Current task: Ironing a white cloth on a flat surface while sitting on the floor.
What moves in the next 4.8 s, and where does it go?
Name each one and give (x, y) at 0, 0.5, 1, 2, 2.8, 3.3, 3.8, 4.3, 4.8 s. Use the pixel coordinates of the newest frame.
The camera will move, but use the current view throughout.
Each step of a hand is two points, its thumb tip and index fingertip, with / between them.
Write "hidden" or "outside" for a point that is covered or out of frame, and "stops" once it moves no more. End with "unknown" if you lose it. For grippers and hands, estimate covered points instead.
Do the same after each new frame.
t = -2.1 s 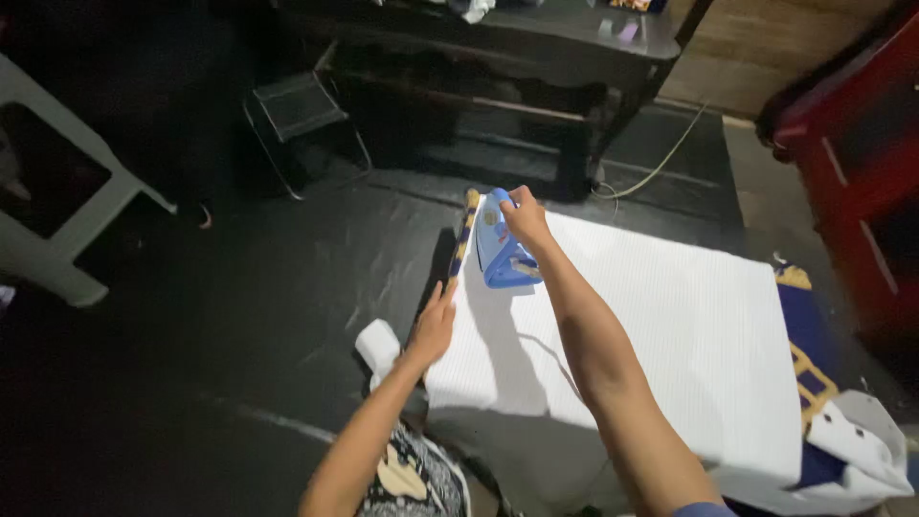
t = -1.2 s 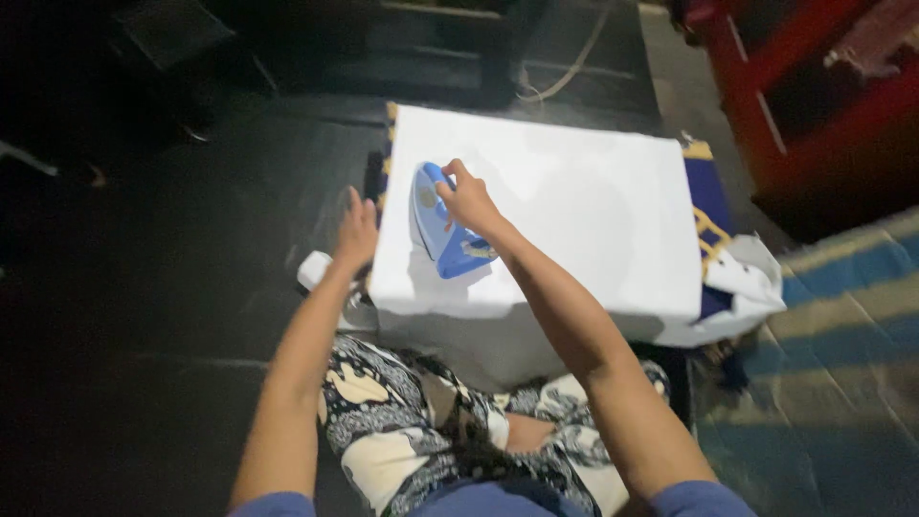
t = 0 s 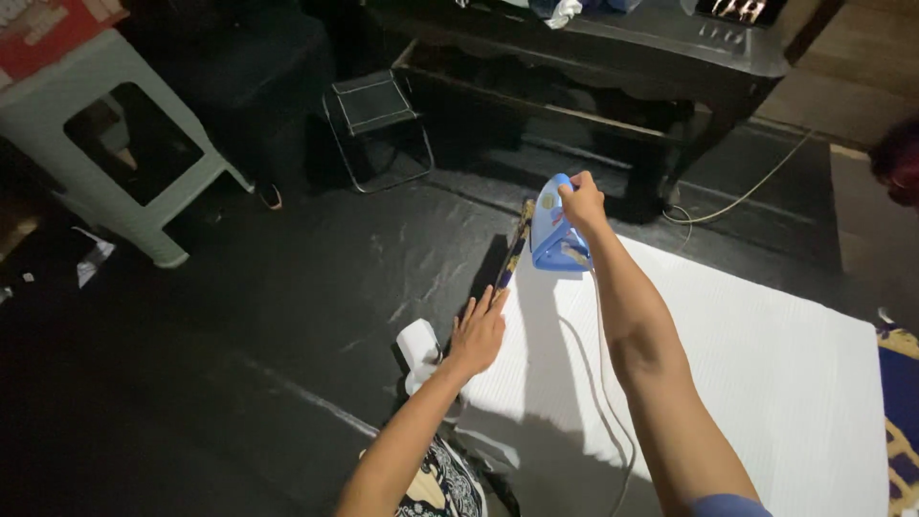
blue clothes iron: (557, 227) (571, 323) (593, 429) (607, 292) (657, 469) (638, 289) (674, 367) outside (708, 336)
left hand: (501, 320)/(504, 288) (509, 325)/(514, 296) (525, 315)/(525, 284) (535, 325)/(531, 289) (566, 341)/(567, 306) (557, 335)/(560, 302) (565, 347)/(567, 312) (595, 352)/(597, 312) (599, 347)/(596, 310)
right hand: (562, 187)/(574, 179) (576, 283)/(585, 274) (600, 398)/(608, 378) (615, 252)/(625, 243) (670, 434)/(677, 411) (648, 246)/(654, 240) (693, 329)/(703, 318) (752, 501)/(760, 477) (729, 296)/(733, 287)

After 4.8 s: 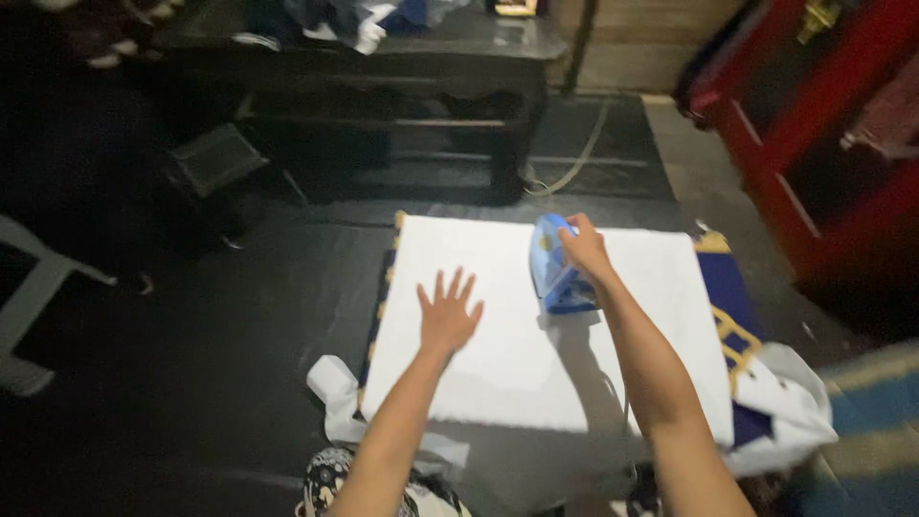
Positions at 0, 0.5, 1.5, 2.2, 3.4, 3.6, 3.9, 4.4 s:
blue clothes iron: (559, 267) (586, 281) (702, 272) (699, 310) (701, 255) (692, 272) (675, 355) (665, 332)
left hand: (480, 306)/(470, 276) (480, 311)/(470, 281) (587, 320)/(577, 285) (575, 326)/(566, 291) (582, 322)/(572, 288) (577, 323)/(568, 289) (571, 334)/(561, 298) (503, 300)/(490, 272)
right hand: (561, 230)/(565, 223) (591, 245)/(594, 235) (719, 237)/(729, 225) (716, 273)/(720, 269) (719, 213)/(726, 215) (709, 237)/(719, 230) (694, 322)/(703, 314) (673, 294)/(682, 286)

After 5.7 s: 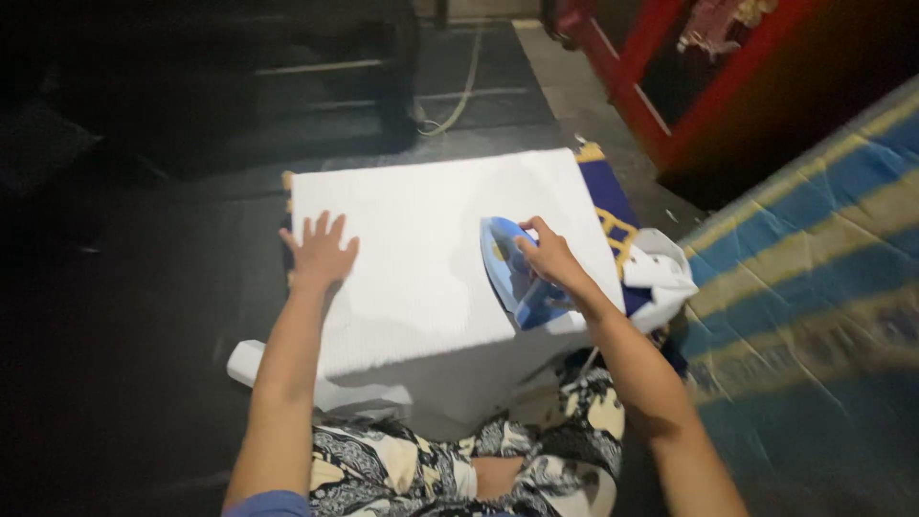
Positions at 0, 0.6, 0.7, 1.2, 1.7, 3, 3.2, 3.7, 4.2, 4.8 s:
blue clothes iron: (517, 273) (426, 165) (422, 165) (463, 248) (445, 187) (466, 164) (395, 164) (453, 169) (446, 165) (412, 165)
left hand: (352, 239)/(338, 213) (337, 232)/(319, 202) (336, 233)/(319, 204) (352, 229)/(334, 200) (344, 222)/(316, 191) (345, 219)/(302, 190) (343, 212)/(299, 186) (346, 224)/(305, 193) (339, 219)/(288, 189) (334, 218)/(289, 193)
right hand: (516, 239)/(521, 227) (416, 126)/(425, 122) (412, 125)/(420, 119) (459, 216)/(463, 206) (428, 159)/(448, 150) (468, 147)/(469, 134) (398, 146)/(393, 133) (462, 150)/(458, 137) (452, 144)/(450, 135) (424, 145)/(414, 135)

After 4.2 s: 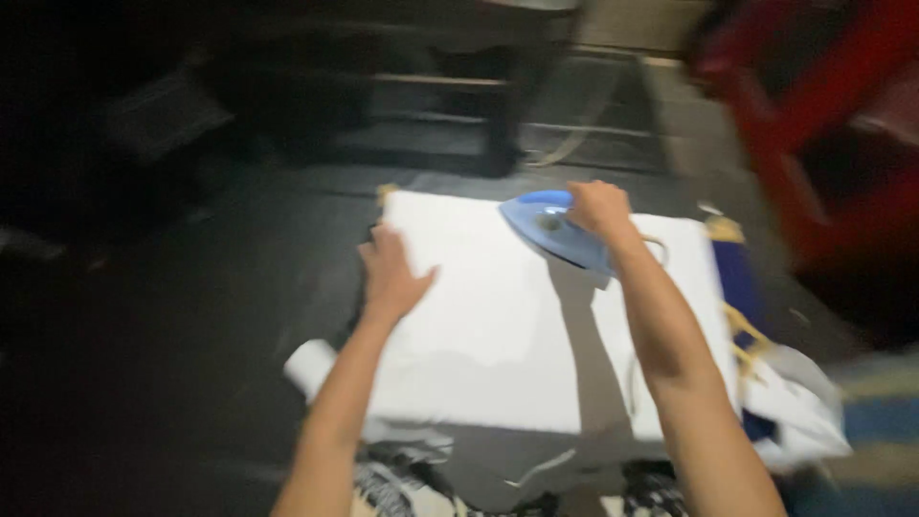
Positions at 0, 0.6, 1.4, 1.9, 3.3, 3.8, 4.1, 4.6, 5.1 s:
blue clothes iron: (560, 231) (520, 224) (761, 381) (694, 391) (643, 324) (549, 342) (494, 266) (491, 248) (562, 361)
left hand: (435, 269)/(393, 228) (430, 267)/(392, 231) (601, 345)/(595, 298) (627, 396)/(620, 347) (460, 315)/(445, 277) (398, 380)/(387, 338) (391, 371)/(376, 329) (405, 370)/(392, 329) (390, 374)/(373, 332)
right hand: (573, 211)/(573, 200) (542, 207)/(533, 193) (843, 406)/(846, 413) (765, 424)/(768, 429) (673, 324)/(687, 331) (543, 365)/(555, 369) (471, 262)/(484, 264) (478, 229)/(496, 227) (576, 409)/(583, 411)

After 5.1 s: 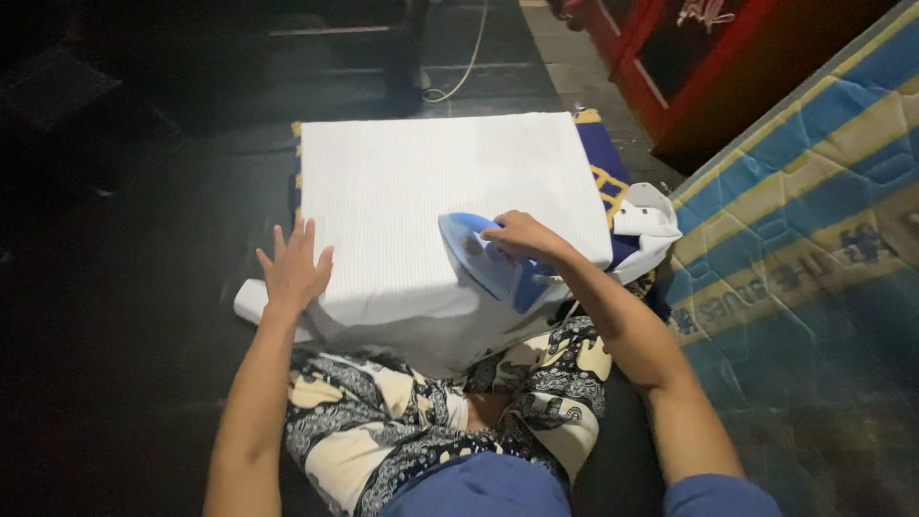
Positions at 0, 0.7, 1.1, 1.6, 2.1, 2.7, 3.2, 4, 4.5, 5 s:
blue clothes iron: (492, 260) (15, 399) (56, 391) (110, 386) (65, 443) (161, 350) stops
white pinstriped shirt: (448, 208) (448, 208) (448, 208) (448, 208) (448, 208) (448, 208) (448, 208) (463, 197) (462, 218) (458, 202)
left hand: (331, 252)/(308, 223) outside outside (42, 501)/(38, 493) (97, 467)/(90, 462) (366, 243)/(361, 230) (380, 245)/(369, 217) (315, 210)/(310, 216) (299, 266)/(292, 276) (332, 254)/(313, 256)
right hand: (485, 238)/(493, 245) (94, 409)/(71, 394) (112, 409)/(100, 386) (156, 405)/(144, 388) (171, 389)/(152, 359) (459, 241)/(461, 213) (574, 229)/(590, 202) (609, 195)/(618, 198) (638, 236)/(649, 240) (614, 236)/(624, 223)

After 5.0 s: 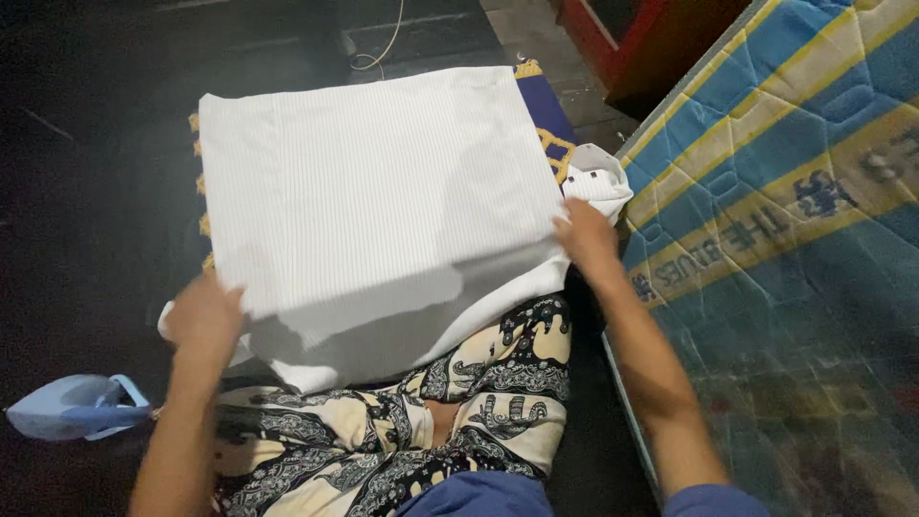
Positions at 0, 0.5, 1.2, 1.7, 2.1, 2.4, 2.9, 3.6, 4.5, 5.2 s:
white pinstriped shirt: (381, 208) (373, 204) (373, 204) (389, 193) (385, 189) (389, 198) (387, 186) (367, 163) (361, 166) (376, 203)
left hand: (243, 290)/(222, 295) (343, 230)/(323, 201) (340, 229)/(320, 199) (233, 251)/(207, 240) (225, 257)/(212, 264) (227, 230)/(213, 236) (224, 136)/(222, 147) (199, 83)/(200, 88) (198, 204)/(195, 217) (226, 316)/(214, 319)
right hand: (553, 221)/(562, 205) (512, 188)/(516, 163) (551, 276)/(546, 264) (533, 178)/(545, 170) (535, 175)/(548, 173) (535, 162)/(549, 160) (505, 103)/(522, 116) (476, 56)/(487, 63) (504, 102)/(514, 84) (556, 213)/(564, 213)

